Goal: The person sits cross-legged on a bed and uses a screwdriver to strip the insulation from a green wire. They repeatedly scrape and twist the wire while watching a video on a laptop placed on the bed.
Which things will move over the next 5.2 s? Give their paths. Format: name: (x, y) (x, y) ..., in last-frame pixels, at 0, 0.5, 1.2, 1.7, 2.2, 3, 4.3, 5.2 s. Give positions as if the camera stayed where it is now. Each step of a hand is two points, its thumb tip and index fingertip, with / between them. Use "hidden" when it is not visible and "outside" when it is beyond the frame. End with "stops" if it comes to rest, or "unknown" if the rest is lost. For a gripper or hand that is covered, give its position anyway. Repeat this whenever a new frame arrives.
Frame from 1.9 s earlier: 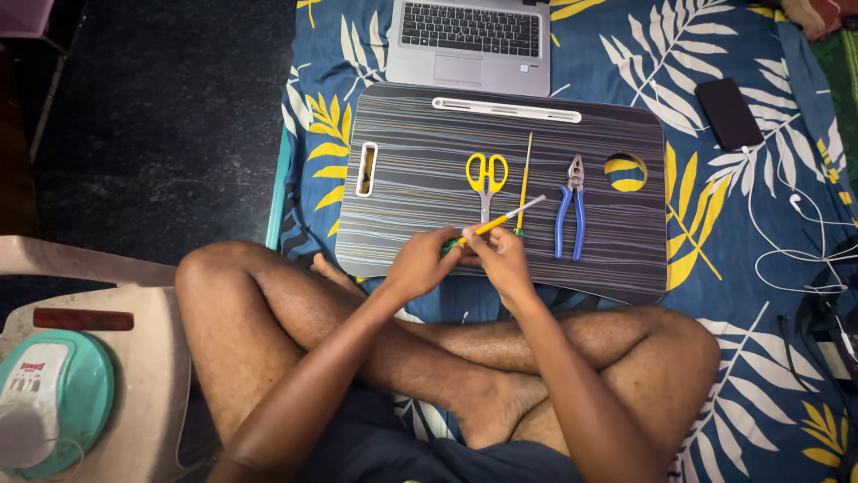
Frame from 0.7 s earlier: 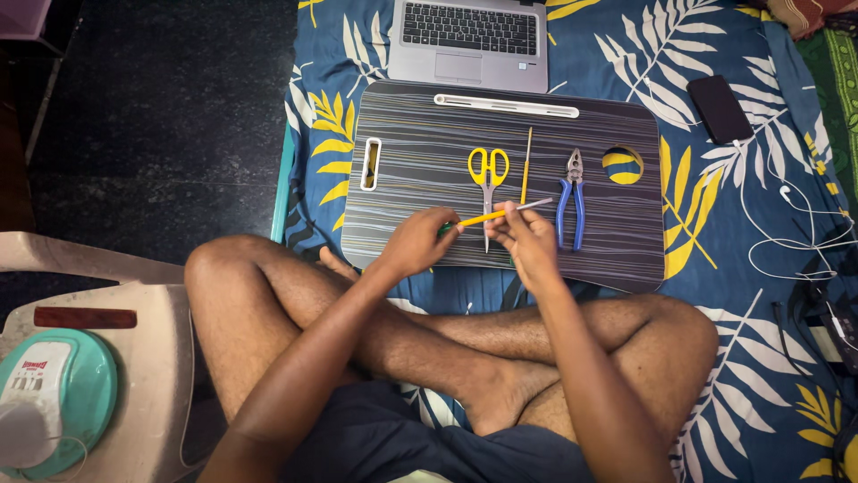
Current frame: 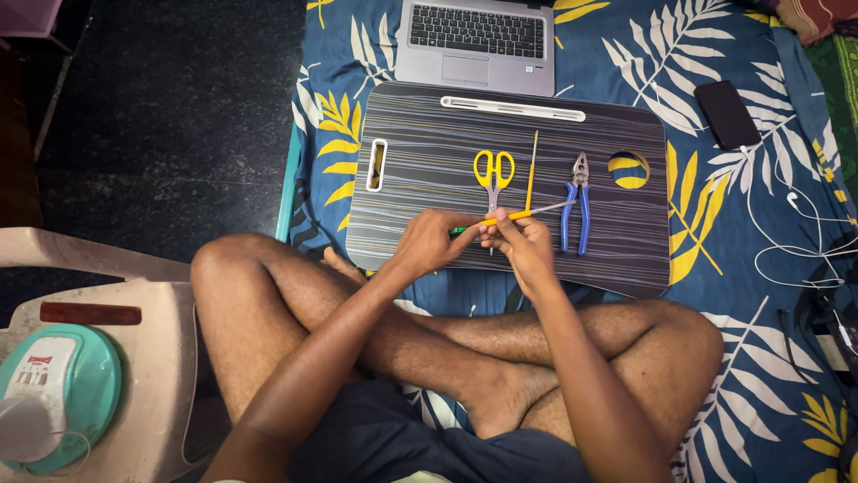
screwdriver with green handle and yellow shaft: (504, 219) (517, 215) (510, 209) (508, 215) (513, 212) (515, 207) (523, 198) (526, 197)
left hand: (481, 229)/(482, 222) (485, 228)/(477, 226) (472, 229)/(470, 213) (471, 230)/(472, 213) (466, 230)/(474, 225) (473, 227)/(470, 206) (467, 217)/(465, 203) (470, 225)/(467, 207)
right hand: (502, 213)/(488, 217) (516, 208)/(503, 214) (505, 206)/(494, 211) (503, 212)/(491, 212) (502, 211)/(490, 211) (503, 205)/(493, 205) (534, 188)/(519, 194) (537, 189)/(524, 191)

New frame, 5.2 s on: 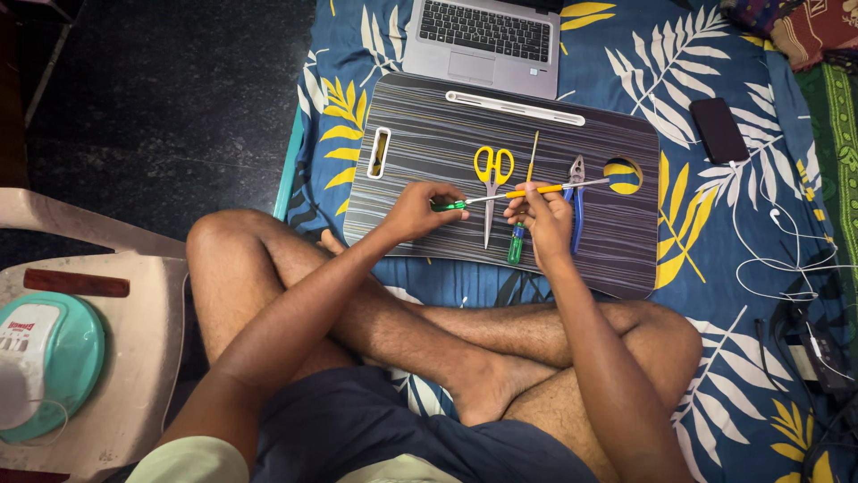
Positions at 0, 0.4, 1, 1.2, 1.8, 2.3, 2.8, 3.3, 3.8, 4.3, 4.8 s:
screwdriver with green handle and yellow shaft: (520, 193) (519, 194) (521, 195) (513, 203) (518, 174) (499, 205) (489, 210) (481, 217) (492, 219) (498, 223) (498, 223)
left hand: (466, 217)/(464, 201) (466, 215)/(461, 198) (468, 212)/(464, 194) (467, 213)/(465, 192) (465, 191)/(463, 177) (454, 204)/(453, 189) (455, 210)/(455, 195) (457, 218)/(455, 203) (473, 224)/(477, 206) (471, 223)/(476, 209) (470, 223)/(468, 210)
right hand: (531, 186)/(519, 188) (535, 185)/(521, 189) (518, 193)/(510, 191) (500, 205)/(493, 198) (588, 162)/(573, 162) (527, 217)/(530, 214) (511, 219)/(511, 210) (498, 230)/(498, 221) (480, 224)/(479, 215) stops

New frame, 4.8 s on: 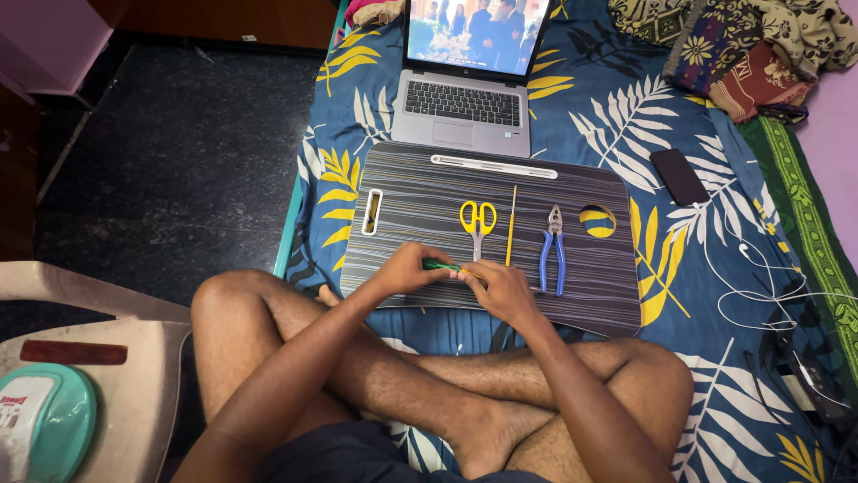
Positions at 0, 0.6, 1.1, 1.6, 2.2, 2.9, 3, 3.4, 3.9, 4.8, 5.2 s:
left hand: (453, 276)/(450, 265) (452, 283)/(449, 270) (451, 272)/(452, 264) (451, 270)/(449, 258) (442, 250)/(441, 241) (441, 251)/(439, 244) (440, 252)/(437, 244) (442, 252)/(439, 245) (446, 258)/(441, 253) (451, 272)/(448, 269) (453, 269)/(451, 274)

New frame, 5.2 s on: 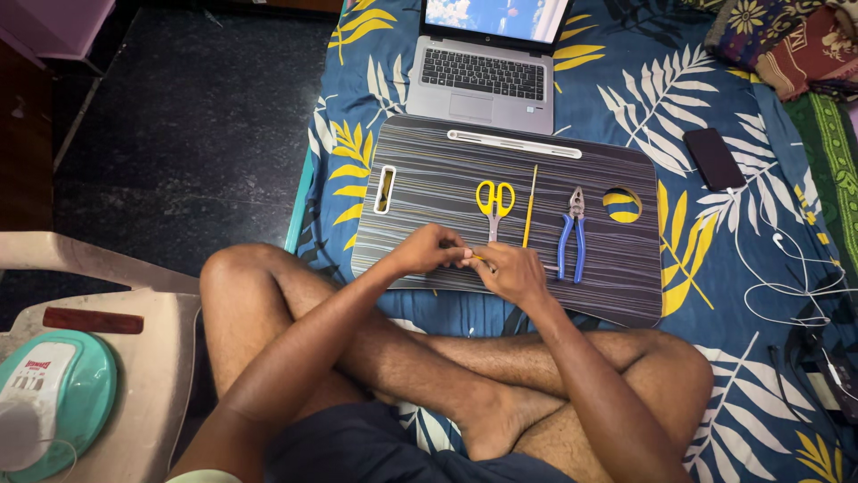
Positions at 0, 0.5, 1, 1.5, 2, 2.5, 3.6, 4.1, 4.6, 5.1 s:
screwdriver with green handle and yellow shaft: (485, 260) (488, 258) (497, 259) (493, 261) (498, 270) (487, 265) (481, 265) (458, 239) (451, 228) (459, 244)
left hand: (468, 253)/(466, 257) (469, 253)/(467, 256) (465, 264)/(461, 255) (470, 257)/(467, 261) (467, 266)/(468, 260) (463, 262)/(465, 262) (456, 266)/(456, 256) (436, 248)/(436, 239) (428, 238)/(429, 231) (437, 249)/(438, 242)
right hand: (470, 262)/(470, 254) (467, 263)/(476, 254) (475, 266)/(493, 263) (487, 269)/(491, 262) (483, 278)/(489, 272) (474, 270)/(478, 262) outside unknown

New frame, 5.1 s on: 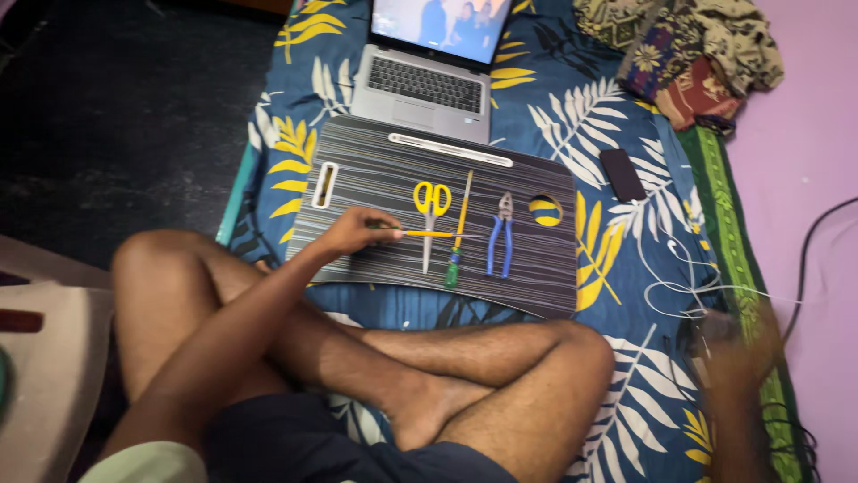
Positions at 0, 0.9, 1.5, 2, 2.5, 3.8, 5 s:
screwdriver with green handle and yellow shaft: (420, 233) (436, 246) (438, 249) (440, 243) (450, 243) stops
left hand: (398, 236)/(400, 231) (421, 247)/(420, 243) (417, 249)/(414, 251) (412, 244)/(415, 242) (407, 241)/(409, 237) (410, 240)/(416, 231) (412, 242)/(417, 232)
right hand: (705, 308)/(728, 295) (426, 248)/(424, 243) (422, 251)/(421, 244) (421, 245)/(420, 237) (435, 244)/(447, 240) stops

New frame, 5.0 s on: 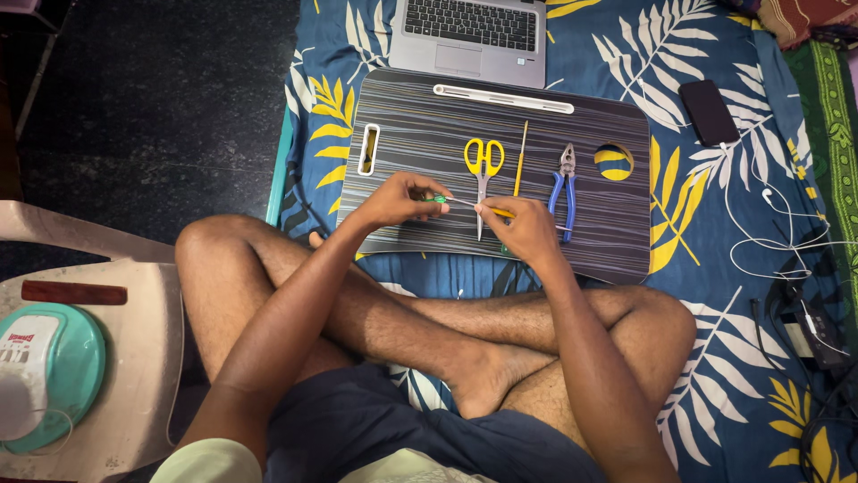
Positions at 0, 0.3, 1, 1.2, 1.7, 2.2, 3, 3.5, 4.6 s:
screwdriver with green handle and yellow shaft: (493, 209) (493, 208) (492, 205) (490, 205) (485, 217) (483, 227) (480, 230) (482, 220) (485, 219)
left hand: (445, 212)/(451, 199) (446, 209)/(447, 200) (444, 208)/(447, 195) (444, 209)/(446, 196) (449, 224)/(450, 215) (454, 235)/(456, 227) (452, 237)/(452, 232) (453, 230)/(455, 215) (451, 226)/(451, 214)
right hand: (477, 210)/(482, 203) (479, 209)/(483, 202) (483, 209)/(485, 202) (484, 209)/(485, 201) (471, 220)/(472, 215) (462, 228)/(460, 224) (464, 232)/(458, 223) (461, 223)/(457, 216) (461, 220)/(474, 217)

